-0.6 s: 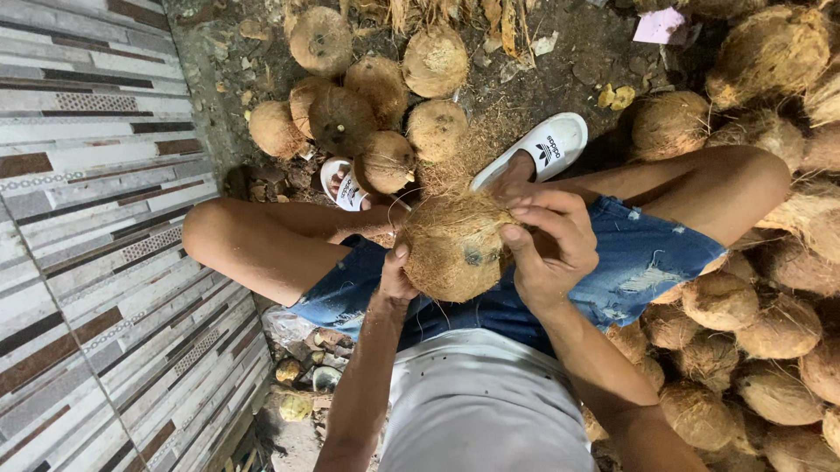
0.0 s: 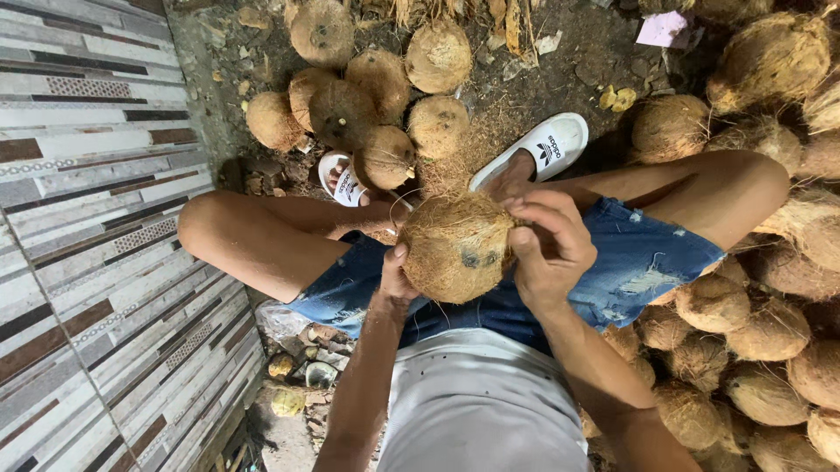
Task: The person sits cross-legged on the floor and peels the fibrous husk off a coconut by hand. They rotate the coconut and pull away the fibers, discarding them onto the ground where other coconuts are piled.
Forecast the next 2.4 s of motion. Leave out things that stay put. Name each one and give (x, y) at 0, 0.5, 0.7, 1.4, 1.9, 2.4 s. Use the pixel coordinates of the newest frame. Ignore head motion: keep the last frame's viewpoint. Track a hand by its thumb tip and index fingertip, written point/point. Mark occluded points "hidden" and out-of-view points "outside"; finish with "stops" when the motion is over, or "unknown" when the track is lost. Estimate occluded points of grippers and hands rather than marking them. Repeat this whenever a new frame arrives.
right hand: (521, 229)/(516, 216) (513, 212)/(512, 206) (518, 205)/(513, 208) (495, 214)/(503, 200) (496, 202)/(506, 191) (491, 201)/(498, 185)

